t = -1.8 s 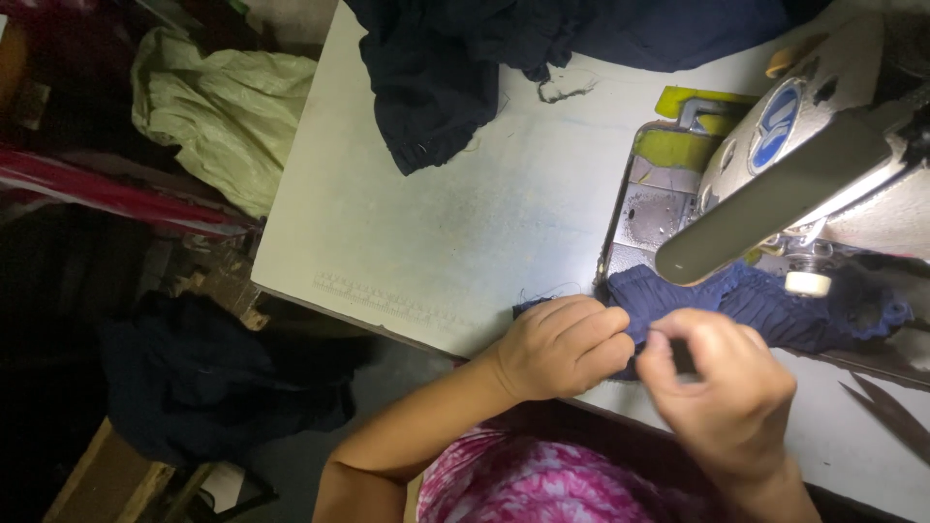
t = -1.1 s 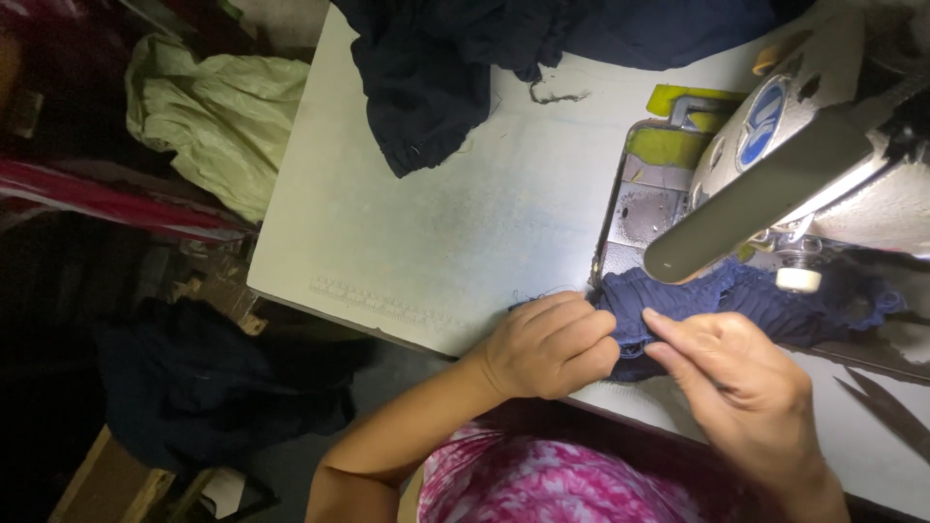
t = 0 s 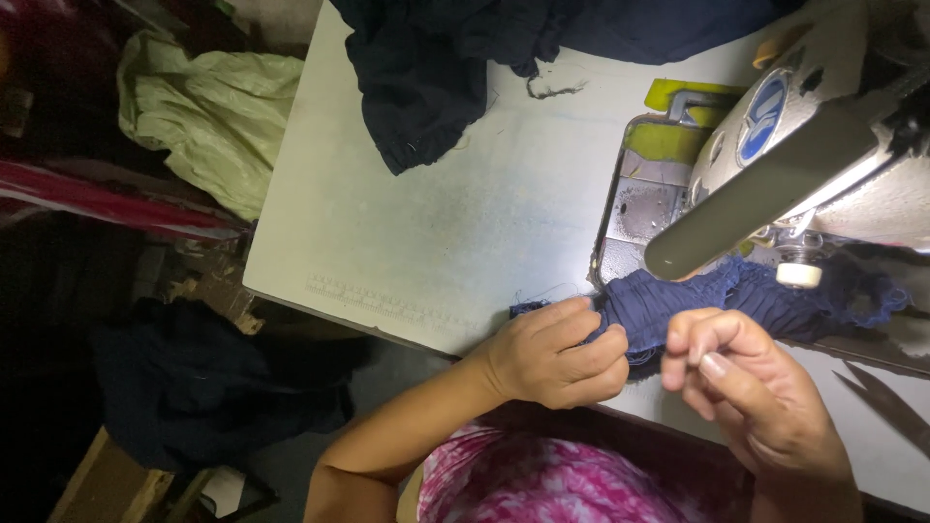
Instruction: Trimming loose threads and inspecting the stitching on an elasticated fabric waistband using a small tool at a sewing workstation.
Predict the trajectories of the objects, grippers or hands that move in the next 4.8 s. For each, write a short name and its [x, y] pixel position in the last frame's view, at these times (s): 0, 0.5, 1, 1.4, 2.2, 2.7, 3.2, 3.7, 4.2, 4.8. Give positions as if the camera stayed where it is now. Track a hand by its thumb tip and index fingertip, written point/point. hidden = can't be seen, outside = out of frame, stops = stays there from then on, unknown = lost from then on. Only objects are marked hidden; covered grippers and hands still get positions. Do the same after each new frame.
navy elasticated waistband: [695, 295] [676, 309] [673, 311] [688, 302] [695, 303] [698, 294] [661, 361] [664, 379] [668, 380] [715, 354]
metal scissors: [898, 413] [898, 413] [898, 413] [898, 413] [898, 413] [898, 413] [898, 413] [898, 413] [898, 413] [918, 415]
left hand: [620, 355]/[609, 361] [626, 349]/[632, 344] [609, 335]/[611, 355] [600, 326]/[602, 341] [623, 323]/[615, 348] [608, 316]/[608, 346] [625, 298]/[635, 302] [639, 334]/[634, 317] [648, 323]/[645, 314] [651, 331]/[651, 312]
right hand: [705, 359]/[694, 361] [662, 348]/[670, 309] [689, 318]/[683, 335] [670, 337]/[651, 332] [649, 332]/[656, 339] [659, 358]/[662, 317] [680, 303]/[671, 301] [659, 316]/[659, 320] [670, 295]/[670, 307] [883, 410]/[911, 383]

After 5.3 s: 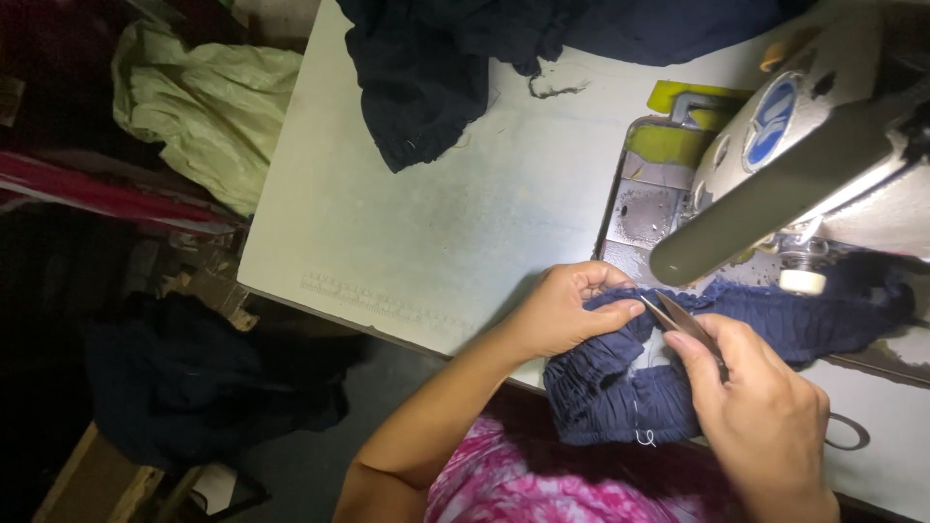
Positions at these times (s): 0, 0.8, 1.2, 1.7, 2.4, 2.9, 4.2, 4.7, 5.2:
navy elasticated waistband: [654, 389] [703, 309] [696, 310] [511, 281] [570, 222] [574, 223] [593, 227] [597, 223] [605, 241]
metal scissors: [712, 352] [691, 330] [683, 357] [654, 366] [756, 356] [770, 360] [768, 354] [774, 369] [762, 383]
left hand: [637, 309]/[638, 294] [634, 300]/[622, 290] [606, 358]/[629, 342] [535, 372]/[560, 355] [666, 308]/[661, 311] [670, 318]/[670, 306] [712, 341]/[707, 332] [665, 303]/[642, 307] [711, 335]/[700, 303]
right hand: [680, 345]/[698, 329] [690, 345]/[679, 332] [641, 347]/[634, 331] [592, 352]/[576, 320] [689, 325]/[688, 316] [697, 329]/[698, 313] [743, 346]/[760, 347] [730, 341]/[766, 335] [732, 348]/[754, 343]

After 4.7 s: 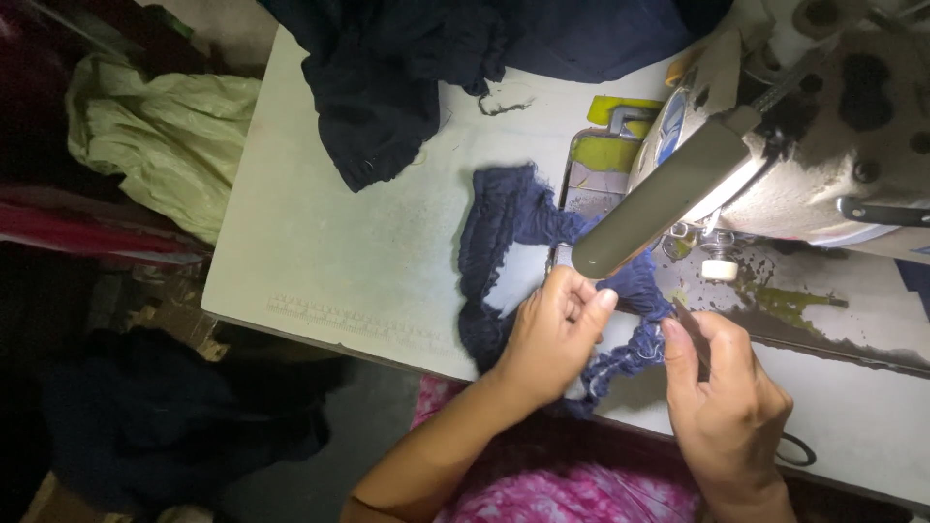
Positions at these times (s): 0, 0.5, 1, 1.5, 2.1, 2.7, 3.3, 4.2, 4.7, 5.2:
navy elasticated waistband: [545, 228] [553, 244] [557, 250] [557, 254] [555, 264] [542, 243] [521, 238] [532, 241] [536, 237] [541, 240]
metal scissors: [702, 349] [693, 363] [696, 370] [700, 368] [698, 369] [669, 334] [657, 341] [668, 350] [674, 346] [685, 361]
left hand: [608, 298]/[591, 303] [649, 323]/[640, 296] [652, 318]/[637, 307] [652, 321]/[645, 302] [661, 330]/[654, 324] [603, 322]/[611, 286] [599, 341]/[585, 322] [599, 343]/[597, 342] [622, 330]/[611, 333] [628, 339]/[626, 332]
right hand: [671, 329]/[700, 321] [674, 336]/[692, 329] [674, 340]/[699, 340] [680, 336]/[695, 328] [685, 341]/[696, 329] [628, 328]/[618, 324] [616, 330]/[609, 325] [630, 336]/[624, 330] [644, 327]/[639, 321] [670, 373]/[686, 358]

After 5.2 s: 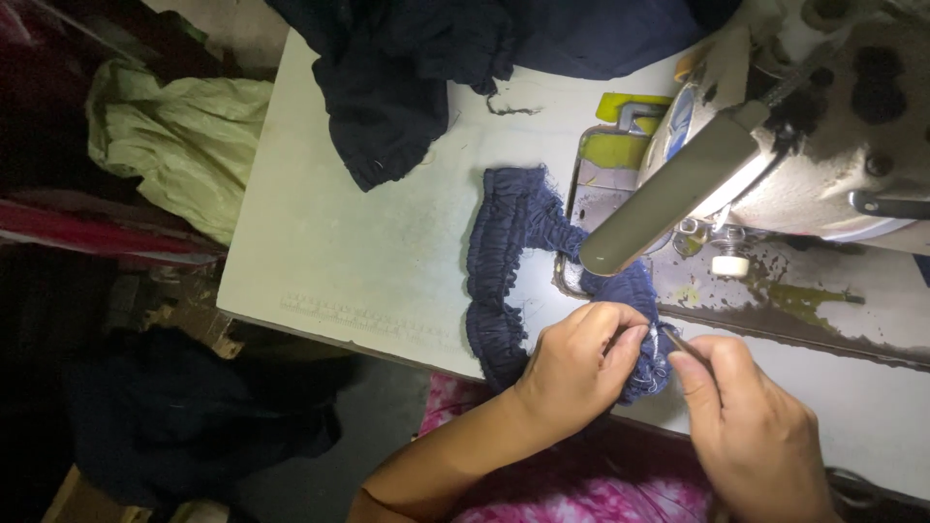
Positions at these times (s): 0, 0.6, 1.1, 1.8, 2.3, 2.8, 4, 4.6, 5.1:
metal scissors: [695, 356] [696, 365] [681, 352] [695, 349] [686, 348] [701, 345] [682, 330] [709, 369] [687, 348]
left hand: [637, 334]/[635, 326] [639, 339]/[640, 330] [646, 340]/[644, 336] [627, 338]/[624, 337] [616, 333]/[606, 336] [651, 341]/[626, 325] [650, 325]/[641, 326] [619, 320]/[624, 319] [639, 326]/[629, 329]
right hand: [680, 368]/[695, 353] [667, 366]/[691, 358] [666, 356]/[682, 342] [655, 341]/[652, 323] [656, 334]/[657, 331] [664, 331]/[658, 320] [677, 339]/[690, 325] [673, 348]/[676, 350] [656, 335]/[657, 324]

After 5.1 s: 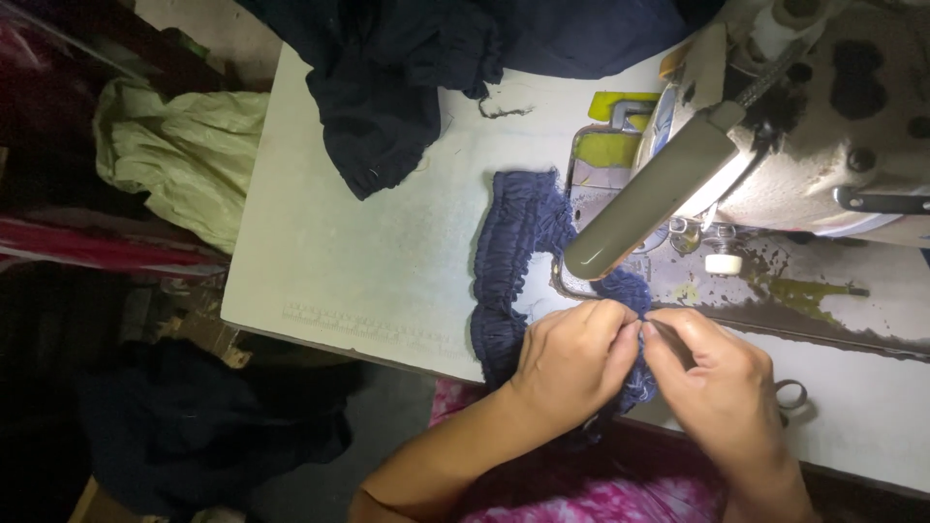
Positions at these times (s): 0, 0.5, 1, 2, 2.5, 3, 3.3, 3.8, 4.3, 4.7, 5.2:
navy elasticated waistband: [542, 240] [544, 240] [531, 247] [513, 288] [593, 290] [591, 282] [544, 288] [535, 275] [481, 292] [474, 282] [509, 299]
metal scissors: [679, 349] [716, 335] [760, 297] [721, 415] stops
left hand: [631, 328]/[622, 331] [629, 320]/[629, 317] [598, 316]/[593, 326] [484, 216]/[528, 156] [393, 134]/[406, 103] [365, 138]/[378, 100] [374, 173]/[393, 159] [493, 224]/[505, 215] [269, 142]/[310, 107] [249, 157]/[275, 119] [359, 334]/[368, 351]
right hand: [650, 336]/[651, 324] [685, 316]/[676, 298] [735, 285]/[749, 271] [528, 417]/[529, 392] [750, 405]/[740, 392] [773, 393]/[785, 413] [683, 404]/[683, 396] [550, 347]/[555, 290] [653, 438]/[627, 419] [652, 396]/[650, 395] [597, 332]/[583, 342]

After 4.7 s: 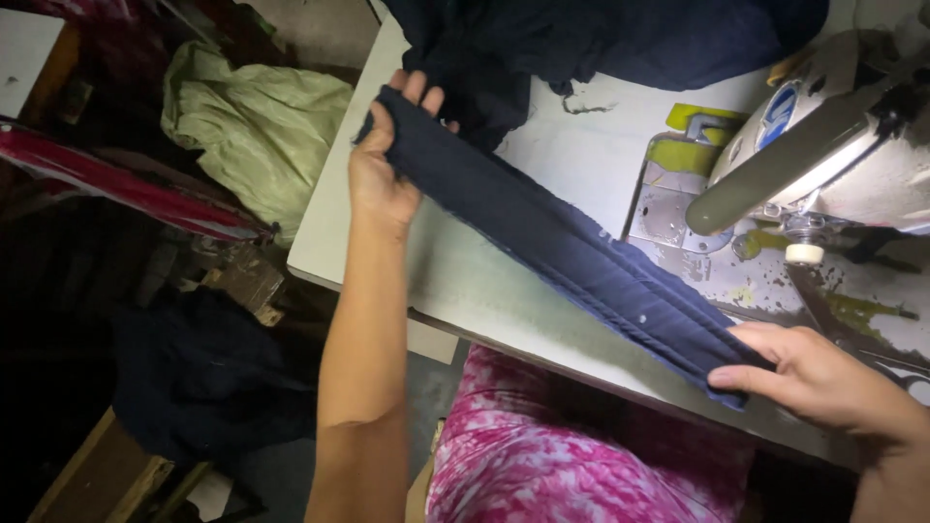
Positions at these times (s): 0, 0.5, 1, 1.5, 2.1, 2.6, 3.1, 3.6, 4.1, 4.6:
navy elasticated waistband: [559, 247] [586, 269] [616, 305] [589, 228] [611, 248] [623, 235] [620, 238] [593, 252] [567, 265] [632, 282]
left hand: [377, 104]/[399, 77] [456, 274]/[454, 295] [606, 357]/[586, 309] [599, 218]/[605, 209] [626, 202]/[606, 183] [657, 242]/[647, 218] [652, 251]/[643, 226] [602, 165]/[600, 136] [572, 148]/[571, 106] [628, 154]/[665, 157]
right hand: [711, 376]/[705, 379] [672, 305]/[651, 318] [656, 356]/[662, 336] [606, 284]/[613, 255] [639, 305]/[653, 323] [675, 278]/[675, 270] [658, 281]/[650, 255] [625, 303]/[607, 280] [616, 393]/[590, 369] [648, 298]/[630, 282]

